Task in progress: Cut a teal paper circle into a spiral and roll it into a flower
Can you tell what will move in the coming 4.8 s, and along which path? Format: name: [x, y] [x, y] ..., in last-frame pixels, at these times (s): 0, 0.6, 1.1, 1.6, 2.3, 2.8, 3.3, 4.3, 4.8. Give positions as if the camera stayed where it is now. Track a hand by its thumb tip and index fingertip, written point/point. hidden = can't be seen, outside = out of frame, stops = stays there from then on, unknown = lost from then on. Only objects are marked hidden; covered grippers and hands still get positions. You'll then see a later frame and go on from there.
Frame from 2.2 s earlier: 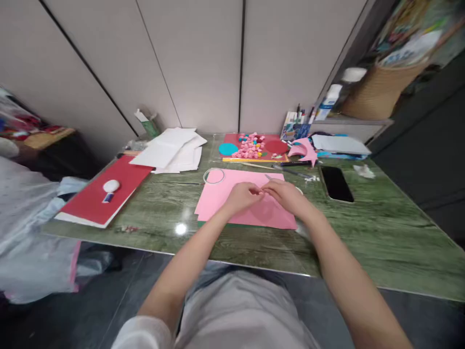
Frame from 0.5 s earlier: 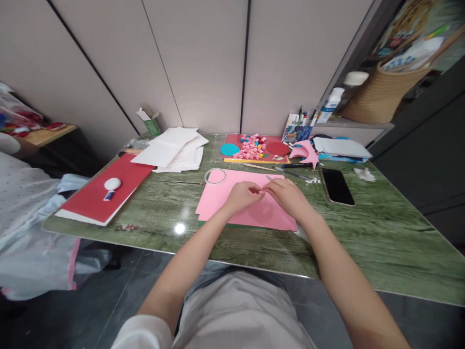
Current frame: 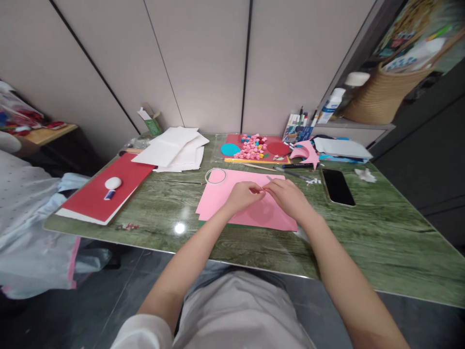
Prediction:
right hand: [268, 192]/[264, 191] [268, 193]/[264, 191] [269, 192]/[265, 192] [269, 190]/[267, 191] [316, 177]/[316, 179] [319, 179]/[317, 178] [320, 179]/[315, 176] [271, 192]/[271, 194] [271, 193]/[270, 193]

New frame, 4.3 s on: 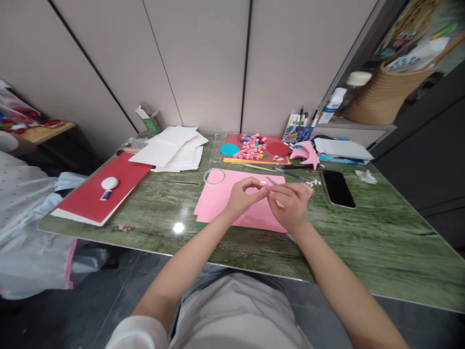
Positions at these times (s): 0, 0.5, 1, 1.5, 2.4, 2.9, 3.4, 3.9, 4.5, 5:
small pink paper flower: [266, 188] [266, 190] [263, 191] [263, 192] [263, 194] [262, 195] [263, 198] [267, 193] [263, 186] [247, 177]
left hand: [267, 191]/[262, 189] [268, 192]/[264, 189] [261, 190]/[262, 191] [261, 190]/[261, 193] [261, 193]/[261, 194] [259, 194]/[261, 195] [261, 199]/[264, 201] [266, 191]/[267, 194] [262, 185]/[263, 187] [246, 174]/[248, 177]
right hand: [270, 194]/[270, 197] [271, 195]/[270, 196] [269, 196]/[269, 195] [268, 196]/[271, 194] [267, 196]/[270, 192] [266, 196]/[269, 185] [266, 202]/[266, 182] [268, 198]/[269, 180] [269, 190]/[271, 177] [308, 171]/[312, 165]

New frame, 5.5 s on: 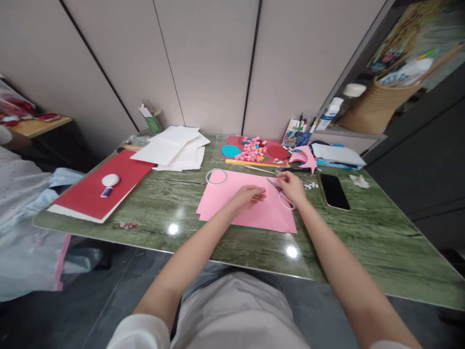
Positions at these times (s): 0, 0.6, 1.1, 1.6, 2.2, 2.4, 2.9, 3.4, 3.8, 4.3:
small pink paper flower: [263, 192] [260, 188] [264, 187] [265, 183] [266, 183] [264, 184] stops
thin wooden stick: [261, 170] [260, 170] [296, 175] [288, 192] [282, 192] [282, 194] [287, 173] [286, 178] [286, 182] [286, 183]
left hand: [265, 189]/[264, 193] [262, 185]/[262, 189] [265, 187]/[265, 187] stops
right hand: [280, 179]/[278, 176] [272, 172]/[273, 171] [281, 180]/[278, 182] [267, 186]/[266, 183] [270, 184]/[267, 180] [267, 186]/[265, 180] [285, 179]/[286, 163] unknown

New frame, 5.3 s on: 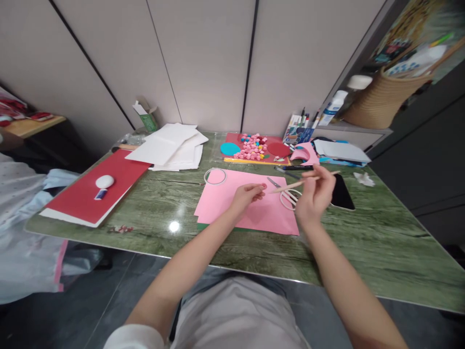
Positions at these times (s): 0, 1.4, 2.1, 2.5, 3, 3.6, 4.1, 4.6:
thin wooden stick: [289, 187] [293, 201] [290, 207] [291, 202] [293, 203] [290, 208] [292, 198] [289, 208]
right hand: [308, 181]/[313, 170] [270, 189]/[282, 190] [269, 190]/[280, 191] [271, 187]/[278, 190] [270, 188]/[279, 190] [270, 188]/[281, 191] [270, 187]/[277, 191] [267, 192]/[264, 188]

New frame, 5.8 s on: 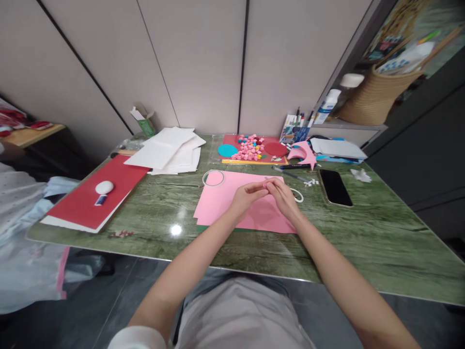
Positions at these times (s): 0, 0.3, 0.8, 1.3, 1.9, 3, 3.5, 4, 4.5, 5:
thin wooden stick: [286, 201] [286, 202] [286, 202] [282, 209] [285, 210] [288, 207] [287, 209] [285, 212] [282, 210] [286, 210]
left hand: [268, 193]/[269, 184] [266, 192]/[267, 185] [265, 191]/[267, 188] [264, 193]/[266, 188] [266, 194]/[269, 186] [261, 188]/[268, 188] [264, 191]/[270, 193] [264, 193]/[270, 192] [263, 197]/[271, 188] [264, 202]/[272, 184]

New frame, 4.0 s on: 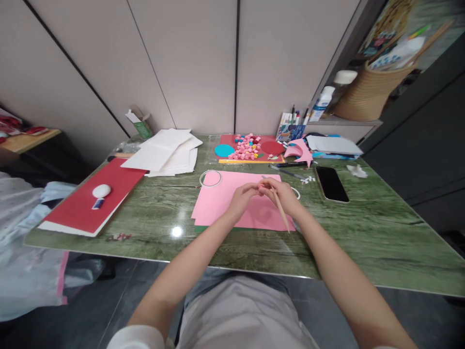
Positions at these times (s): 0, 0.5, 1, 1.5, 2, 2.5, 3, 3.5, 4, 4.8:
thin wooden stick: [281, 209] [278, 208] [282, 207] [281, 208] [281, 198] [273, 204] [271, 206] [271, 209] [275, 201] [280, 205]
left hand: [260, 192]/[266, 191] [260, 196]/[267, 186] [261, 201]/[268, 183] [259, 189]/[264, 191] [256, 185]/[261, 185] [257, 187]/[261, 184] [256, 185]/[260, 182] [256, 187]/[260, 181] [258, 187]/[262, 185] [260, 187]/[263, 176]

